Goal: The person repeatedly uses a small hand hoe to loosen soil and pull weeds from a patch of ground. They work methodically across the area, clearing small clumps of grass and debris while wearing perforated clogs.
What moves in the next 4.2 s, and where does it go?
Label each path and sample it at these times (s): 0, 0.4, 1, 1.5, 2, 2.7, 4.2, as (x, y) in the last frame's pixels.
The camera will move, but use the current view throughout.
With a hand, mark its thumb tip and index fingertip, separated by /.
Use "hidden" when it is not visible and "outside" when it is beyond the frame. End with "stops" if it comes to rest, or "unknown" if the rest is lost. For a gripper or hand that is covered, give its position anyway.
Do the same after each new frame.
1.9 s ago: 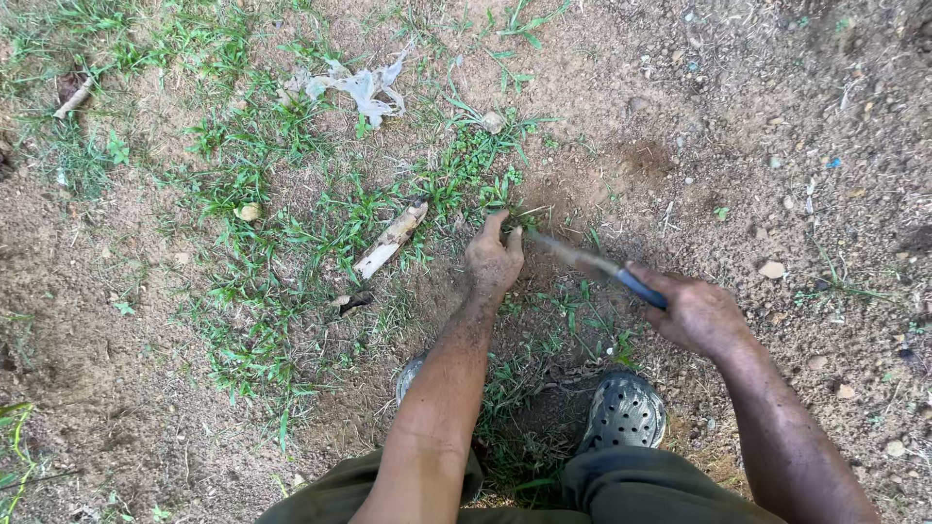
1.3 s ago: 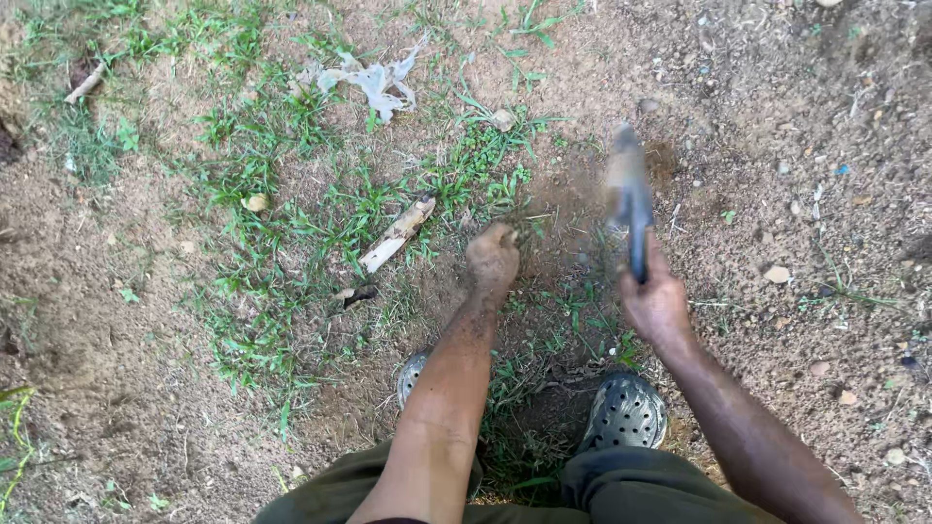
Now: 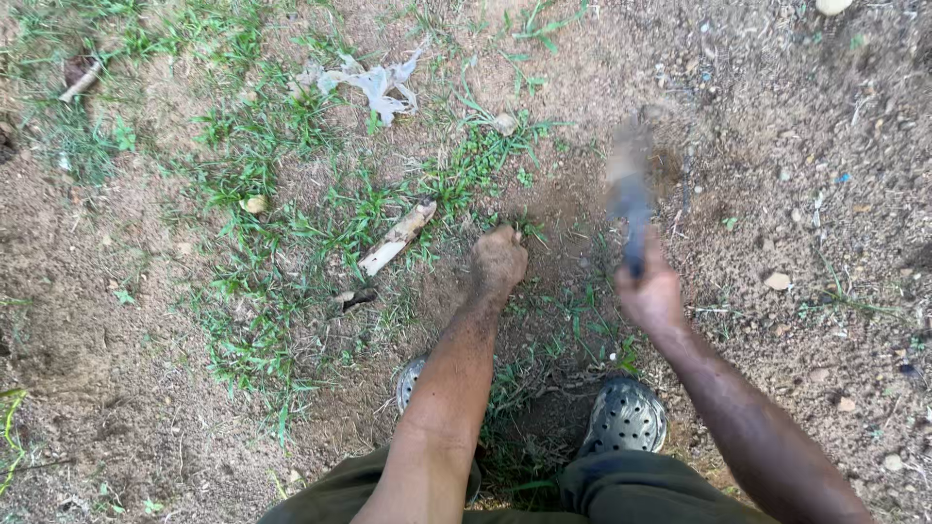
metal hand trowel with dark handle: (632, 196) (586, 227) (608, 229) (561, 248) (563, 249) (562, 251) (596, 201)
left hand: (516, 241)/(512, 241) (514, 243)/(508, 245) (531, 234)/(511, 220) (518, 234)/(508, 229) (513, 227)/(517, 232) (522, 238)/(521, 246) (516, 236)/(509, 239)
right hand: (622, 275)/(631, 231) (613, 275)/(616, 247) (627, 299)/(644, 247) (601, 292)/(592, 242) (613, 293)/(604, 259) (609, 289)/(610, 248) (607, 280)/(617, 237)

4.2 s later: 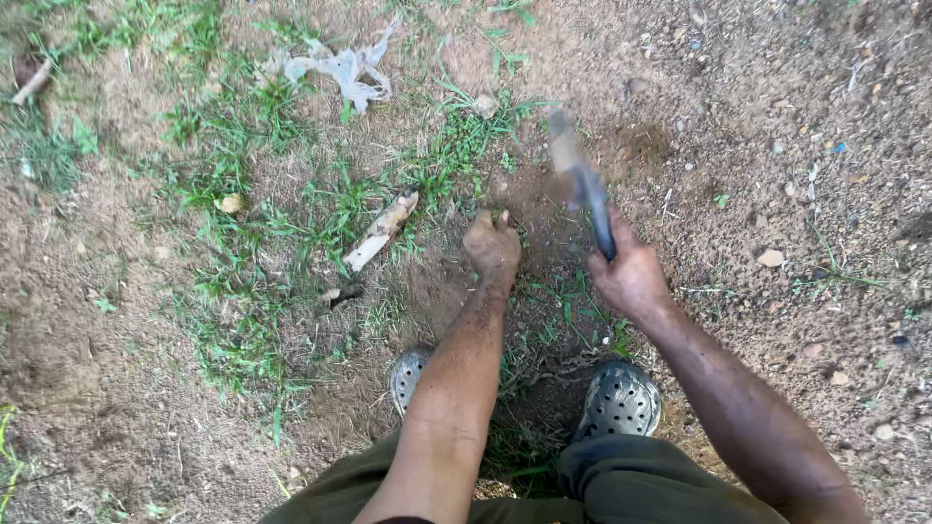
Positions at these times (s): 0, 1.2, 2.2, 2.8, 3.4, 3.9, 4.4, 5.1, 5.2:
metal hand trowel with dark handle: (582, 179) (573, 222) (551, 273) (543, 241) (547, 213) (533, 260) (559, 210) (542, 254) (545, 252)
left hand: (503, 219)/(497, 221) (516, 256)/(502, 255) (484, 275)/(493, 269) (491, 244)/(485, 243) (479, 257)/(472, 256) (478, 255)/(471, 245) (492, 233)/(490, 234) (458, 246)/(453, 240) (453, 236)/(451, 231)
right hand: (596, 260)/(605, 216) (606, 283)/(609, 225) (602, 310)/(582, 266) (583, 290)/(576, 233) (578, 260)/(578, 213) (577, 290)/(560, 245) (595, 275)/(599, 221) (583, 294)/(578, 254) (593, 295)/(584, 253)

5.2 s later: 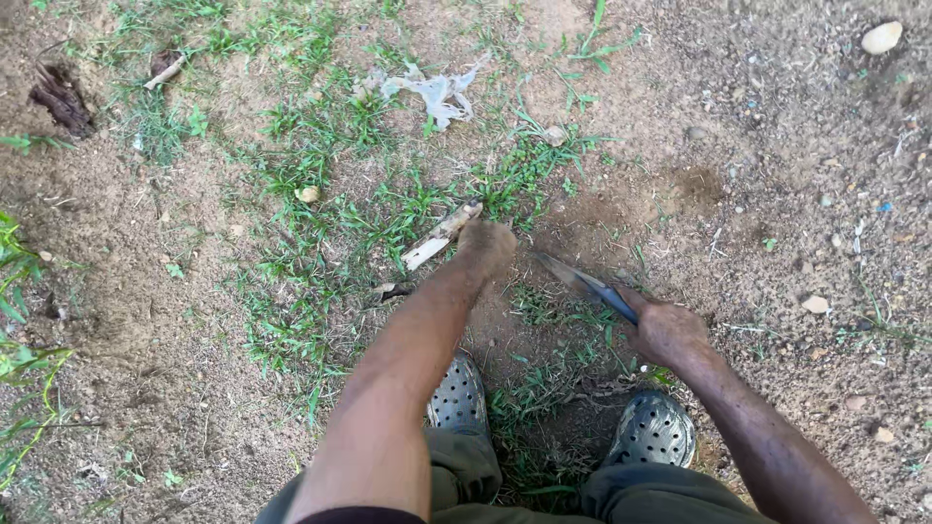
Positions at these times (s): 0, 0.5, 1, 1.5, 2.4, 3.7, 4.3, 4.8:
metal hand trowel with dark handle: (587, 282) (540, 255) (475, 194) (576, 138) (622, 171) (695, 115) (605, 186) (603, 189)
thick pale piece of wood: (441, 236) (441, 236) (405, 162) hidden hidden hidden hidden hidden
long-bladed grass weed: hidden hidden hidden hidden (526, 139) (518, 158) (521, 158) (526, 159)
left hand: (500, 256)/(498, 252) (526, 319)/(524, 314) (517, 330)/(514, 320) (498, 259)/(499, 252) (567, 167)/(551, 155) (544, 176)/(542, 180) (546, 176)/(533, 187) (545, 179)/(537, 191)
right hand: (631, 329)/(625, 287) (585, 286)/(573, 262) (510, 246)/(505, 207) (591, 206)/(604, 159) (634, 225)/(638, 215) (678, 197)/(713, 161) (637, 202)/(646, 195) (639, 243)/(636, 188)

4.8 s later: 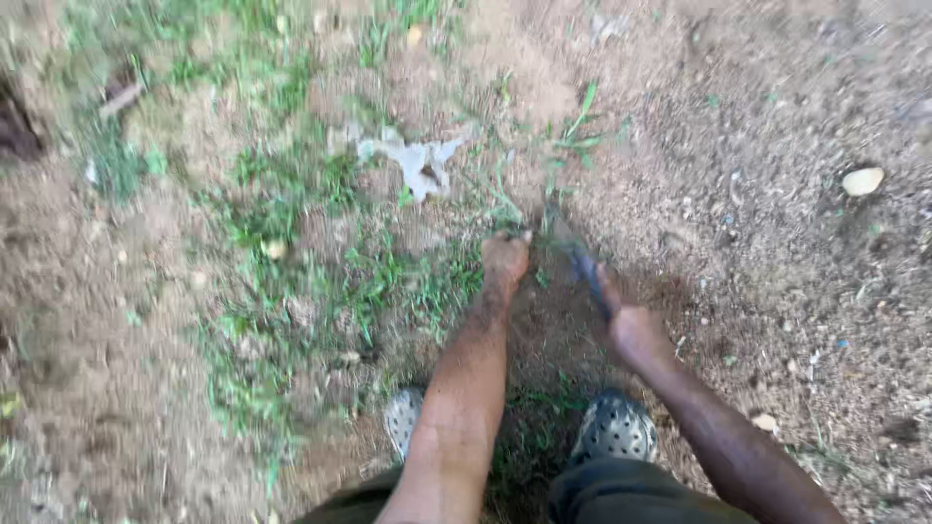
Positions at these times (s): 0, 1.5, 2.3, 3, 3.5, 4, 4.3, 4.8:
metal hand trowel with dark handle: (581, 261) (568, 303) (643, 270) (578, 284) (601, 276) (603, 271) (608, 266) (586, 236)
long-bladed grass weed: (508, 213) (550, 314) stops
left hand: (526, 235)/(518, 242) (529, 344)/(517, 337) (555, 259)/(557, 259) (523, 278)/(514, 252) (535, 270)/(531, 256) (520, 304)/(516, 299) (517, 263)/(505, 253) (509, 266)/(510, 267)
right hand: (611, 321)/(614, 265) (612, 356)/(598, 311) (650, 342)/(675, 292) (617, 345)/(608, 292) (623, 330)/(617, 282) (622, 340)/(635, 289) (647, 329)/(641, 275) (603, 304)/(613, 255)

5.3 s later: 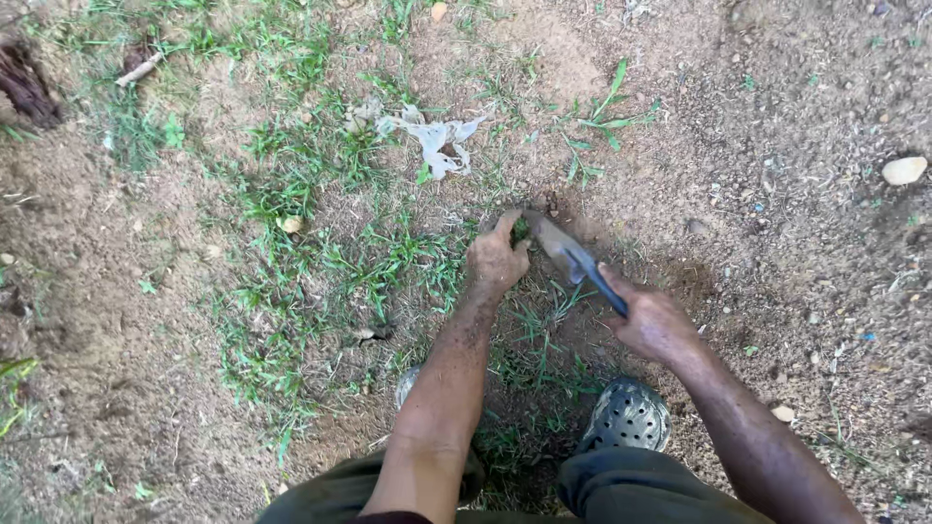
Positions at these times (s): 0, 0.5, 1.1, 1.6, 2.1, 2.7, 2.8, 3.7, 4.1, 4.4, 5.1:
metal hand trowel with dark handle: (572, 259) (562, 256) (572, 253) (593, 240) (602, 210) (577, 265) (587, 244) (548, 252) (585, 229) (543, 271) (568, 282)
left hand: (526, 246)/(515, 218) (521, 257)/(511, 237) (512, 276)/(508, 270) (531, 264)/(513, 239) (509, 272)/(516, 262) (505, 258)/(495, 241) (507, 255)/(488, 222) (491, 252)/(483, 249) (508, 248)/(502, 231) (490, 262)/(486, 262) (491, 269)/(491, 274)
right hand: (609, 326)/(609, 272) (599, 308)/(587, 258) (615, 303)/(592, 256) (649, 298)/(632, 246) (618, 279)/(634, 231) (632, 316)/(608, 266) (641, 304)/(628, 250) (585, 275)/(598, 293) (627, 290)/(615, 234) (592, 314)/(569, 265) (611, 311)/(593, 295)

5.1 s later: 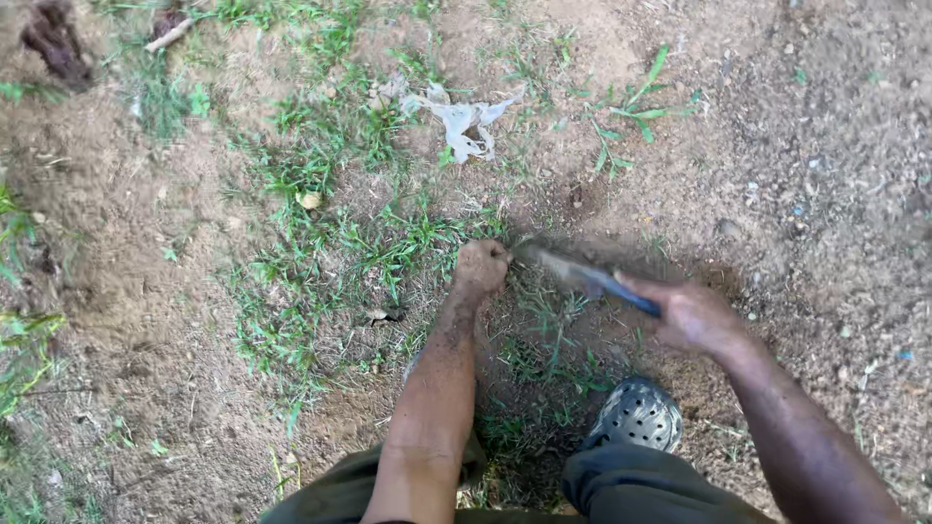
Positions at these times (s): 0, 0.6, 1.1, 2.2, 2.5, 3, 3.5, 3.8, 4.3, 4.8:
metal hand trowel with dark handle: (587, 277) (582, 279) (615, 270) (603, 252) (592, 251) (597, 255) (601, 237) (586, 279) (621, 278) (638, 173)
left hand: (509, 258)/(508, 263) (513, 261)/(507, 263) (528, 258)/(503, 265) (489, 215)/(488, 204) (481, 222)/(489, 205) (502, 238)/(505, 211) (500, 240)/(489, 222) (484, 243)/(475, 229) (510, 241)/(492, 222) (496, 246)/(494, 239)
right hand: (630, 309)/(613, 291) (612, 322)/(593, 270) (669, 328)/(644, 277) (642, 303)/(636, 253) (640, 310)/(631, 259) (643, 314)/(632, 262) (645, 304)/(639, 251) (635, 326)/(617, 284) (672, 334)/(654, 278) (636, 260)/(661, 206)

